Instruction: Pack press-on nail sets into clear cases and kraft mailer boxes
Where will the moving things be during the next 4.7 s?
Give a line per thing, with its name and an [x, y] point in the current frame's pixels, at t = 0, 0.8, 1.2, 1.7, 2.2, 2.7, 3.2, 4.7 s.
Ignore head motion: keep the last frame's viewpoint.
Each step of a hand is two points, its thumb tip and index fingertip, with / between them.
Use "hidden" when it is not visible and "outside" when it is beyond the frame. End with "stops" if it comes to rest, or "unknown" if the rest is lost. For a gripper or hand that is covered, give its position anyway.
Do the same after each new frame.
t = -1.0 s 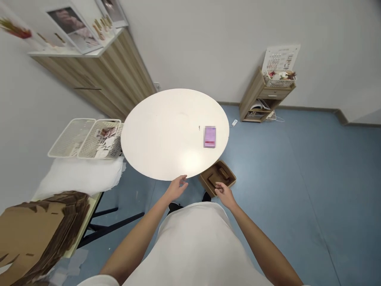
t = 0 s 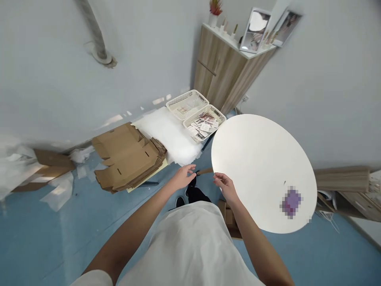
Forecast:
card of dark blue press-on nails: hidden [203, 127] [202, 130] [201, 126] [199, 136] [214, 159] [242, 172] [220, 158]
left hand: [196, 174]/[197, 166] [202, 132]/[198, 127] [202, 133]/[199, 129] [199, 131]/[199, 127] [200, 143]/[196, 130] [208, 158]/[215, 159] [236, 169]/[241, 173] [216, 161]/[219, 154]
right hand: [217, 178]/[214, 174] [206, 129]/[206, 126] [203, 130]/[204, 128] [205, 126]/[206, 123] [205, 137]/[207, 131] [213, 168]/[223, 158] [243, 184]/[251, 176] [218, 162]/[225, 160]

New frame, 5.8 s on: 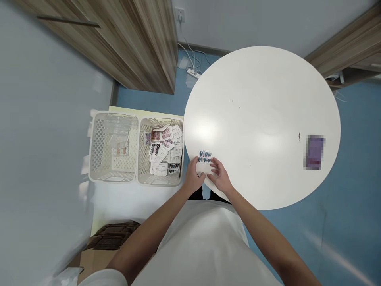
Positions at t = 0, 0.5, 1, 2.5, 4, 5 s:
clear hinged plastic case: hidden hidden hidden hidden [118, 146] [131, 237]
left hand: [203, 173]/[198, 157] [205, 176]/[197, 161] [208, 202]/[201, 191] [126, 277]/[125, 252] [121, 149]/[113, 144] [130, 250]/[124, 230]
right hand: [209, 175]/[213, 158] [212, 180]/[218, 161] [244, 206]/[244, 185] [159, 226]/[148, 223] [120, 145]/[119, 142] [139, 237]/[131, 222]

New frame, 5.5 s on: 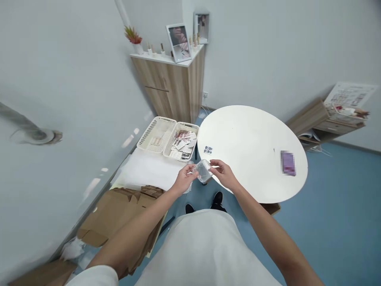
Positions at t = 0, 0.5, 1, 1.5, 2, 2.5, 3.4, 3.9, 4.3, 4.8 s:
clear hinged plastic case: [203, 171] [242, 167] [256, 167] [256, 163] [256, 162] [257, 166] [257, 164] [240, 168] [238, 166] [232, 160]
left hand: [199, 173]/[198, 167] [239, 166]/[233, 155] [251, 165]/[246, 162] [252, 165]/[247, 161] [250, 163]/[247, 164] [255, 175]/[250, 158] [253, 178]/[249, 163] [235, 179]/[234, 165] [233, 179]/[230, 167] [228, 174]/[225, 167]
right hand: [211, 170]/[209, 162] [250, 166]/[247, 163] [262, 170]/[262, 171] [264, 167]/[262, 165] [257, 165]/[257, 159] [261, 176]/[260, 165] [263, 161]/[257, 162] [242, 177]/[243, 169] [240, 177]/[243, 170] [235, 170]/[234, 167]

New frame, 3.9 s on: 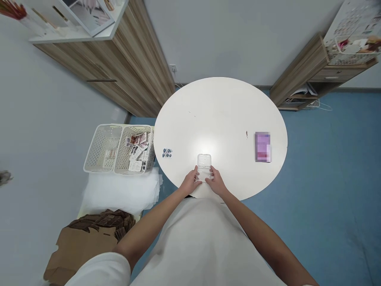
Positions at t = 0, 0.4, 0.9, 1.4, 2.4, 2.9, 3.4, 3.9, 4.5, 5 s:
card of dark blue press-on nails: [167, 153] [167, 153] [167, 153] [167, 153] [167, 153] [167, 152] [170, 153] [180, 158] [193, 157] [192, 155]
clear hinged plastic case: [204, 168] [203, 165] [195, 159] [188, 152] [193, 148] stops
left hand: [201, 181]/[198, 164] [199, 180]/[196, 165] [193, 177]/[191, 167] [186, 171]/[185, 160] [186, 171]/[182, 158] [162, 160]/[163, 149] [164, 159]/[167, 148] [175, 163]/[177, 150] [188, 163]/[191, 150] [187, 161]/[189, 148]
right hand: [207, 178]/[211, 165] [206, 178]/[212, 166] [197, 173]/[199, 167] [189, 167]/[193, 159] [193, 168]/[201, 156] [174, 164]/[173, 154] [173, 158]/[175, 149] [182, 164]/[185, 150] [195, 164]/[197, 151] [195, 162]/[196, 150]

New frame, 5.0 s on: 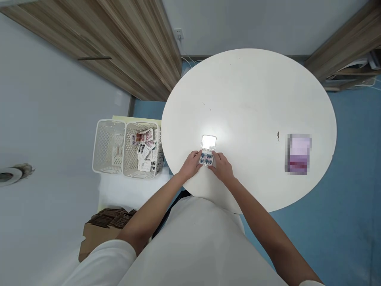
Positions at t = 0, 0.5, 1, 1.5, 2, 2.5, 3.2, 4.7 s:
card of dark blue press-on nails: [206, 159] [206, 158] [206, 158] [208, 163] [210, 191] [211, 195] [233, 197] [181, 159]
clear hinged plastic case: [207, 151] [207, 151] [207, 151] [209, 156] [211, 188] [211, 196] [233, 197] [181, 159]
left hand: [201, 165]/[203, 151] [201, 165]/[196, 151] [199, 162]/[198, 159] [201, 166]/[202, 162] [202, 191]/[203, 183] [200, 197]/[204, 189] [229, 207]/[227, 199] [182, 168]/[176, 156]
right hand: [210, 167]/[212, 152] [211, 164]/[218, 149] [215, 144]/[216, 136] [220, 145]/[218, 140] [230, 186]/[226, 177] [221, 213]/[221, 201] [240, 208]/[243, 194] [186, 166]/[191, 156]

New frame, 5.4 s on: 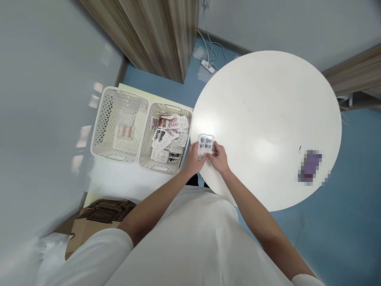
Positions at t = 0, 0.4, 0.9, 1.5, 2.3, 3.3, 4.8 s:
white foam wrap sheet: [125, 180] [125, 180] [125, 180] [125, 180] [125, 180] [122, 183] [123, 192]
left hand: [206, 156]/[199, 142] [207, 161]/[197, 147] [200, 193]/[188, 179] [175, 223]/[169, 210] [152, 192]/[150, 183] [147, 176]/[151, 178] [138, 199]/[140, 190]
right hand: [208, 154]/[214, 140] [211, 163]/[220, 145] [221, 187]/[220, 168] [195, 199]/[191, 187] [159, 192]/[156, 175] [157, 195]/[147, 190] [143, 184]/[139, 172]

